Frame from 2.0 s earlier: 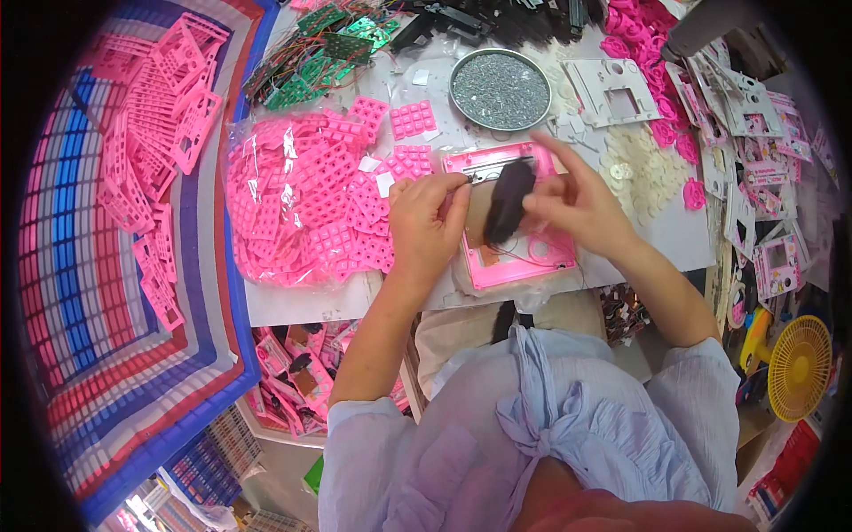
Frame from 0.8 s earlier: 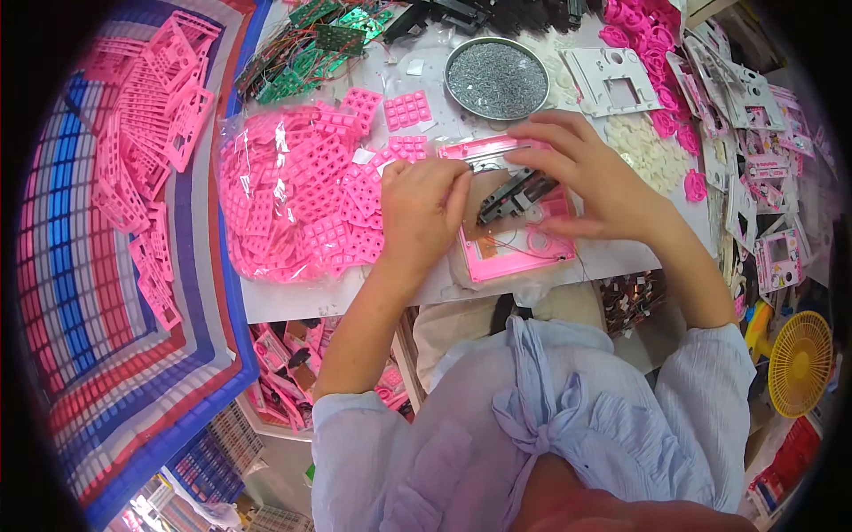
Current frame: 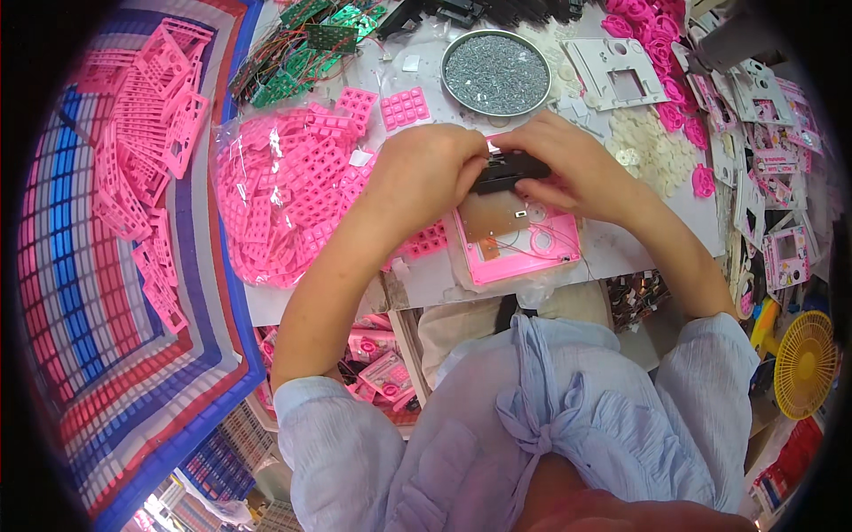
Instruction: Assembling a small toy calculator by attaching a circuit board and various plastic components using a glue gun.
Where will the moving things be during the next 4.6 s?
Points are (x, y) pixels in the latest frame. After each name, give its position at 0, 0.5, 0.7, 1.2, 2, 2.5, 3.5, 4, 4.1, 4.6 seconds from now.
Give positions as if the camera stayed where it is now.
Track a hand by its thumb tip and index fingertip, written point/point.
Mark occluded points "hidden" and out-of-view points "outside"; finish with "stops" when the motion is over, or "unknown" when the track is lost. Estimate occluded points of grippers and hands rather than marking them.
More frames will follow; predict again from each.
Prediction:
black plastic module: (509, 172) (505, 176) (492, 180) (484, 182) (497, 199) (512, 191) stops
gray electric screwdriver: (732, 44) (732, 44) (732, 44) (732, 44) (732, 44) hidden (743, 224) (734, 189) (733, 167) (723, 173)
left hand: (475, 163)/(472, 157) (477, 178)/(473, 168) (480, 154)/(473, 151) (484, 155)/(474, 154) (490, 177)/(481, 170) (495, 90)/(486, 83) (517, 230)/(517, 222) (496, 184)/(482, 163) (492, 184)/(480, 174) (500, 225)/(481, 190)
right hand: (527, 185)/(502, 145) (527, 190)/(508, 164) (526, 191)/(511, 169) (528, 191)/(513, 168) (530, 210)/(512, 180) outside (656, 276)/(645, 179) (647, 219)/(637, 140) (644, 190)/(633, 113) (622, 189)/(612, 113)

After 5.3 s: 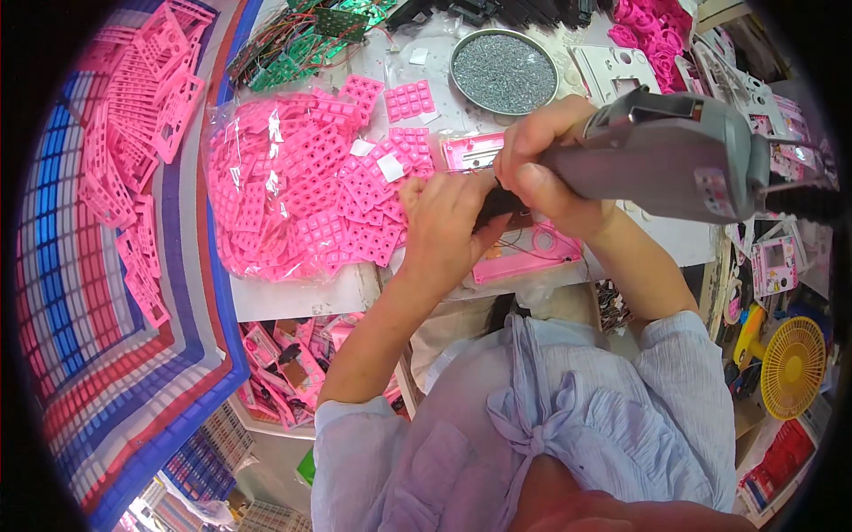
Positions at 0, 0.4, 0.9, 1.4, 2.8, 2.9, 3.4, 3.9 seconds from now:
black plastic module: (499, 202) (503, 203) (509, 147) (509, 152) (526, 141) (519, 142) (519, 144) (517, 152)
pink toy housing with circuit board: (516, 226) (516, 226) (517, 211) (520, 210) (528, 207) (529, 210) (526, 211) (524, 215)
gray electric screwdriver: (646, 160) (626, 127) hidden hidden (726, 71) (745, 125) (702, 78) (593, 62)
left hand: (501, 218)/(499, 178) (502, 215)/(495, 176) (492, 202)/(452, 150) (498, 205)/(475, 154) (525, 158)/(516, 154) (532, 181)/(527, 177) (527, 161)/(513, 137) (517, 161)/(512, 135)
right hand: (504, 173)/(516, 141) (507, 193)/(489, 125) (523, 140)/(516, 128) (533, 160)/(521, 123) (629, 86)/(601, 41) (639, 144)/(620, 87) (580, 75)/(580, 63) (500, 103)/(507, 78)

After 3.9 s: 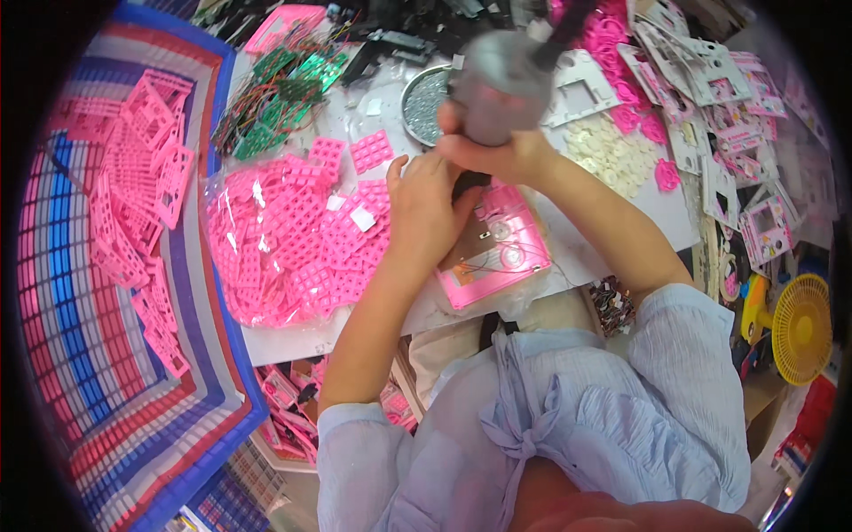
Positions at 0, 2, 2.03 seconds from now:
gray electric screwdriver: (498, 90) outside outside
left hand: (473, 190)/(464, 168) (184, 221)/(164, 218) (185, 227)/(167, 223)
right hand: (433, 148)/(436, 122) (542, 217)/(529, 198) (545, 217)/(533, 200)

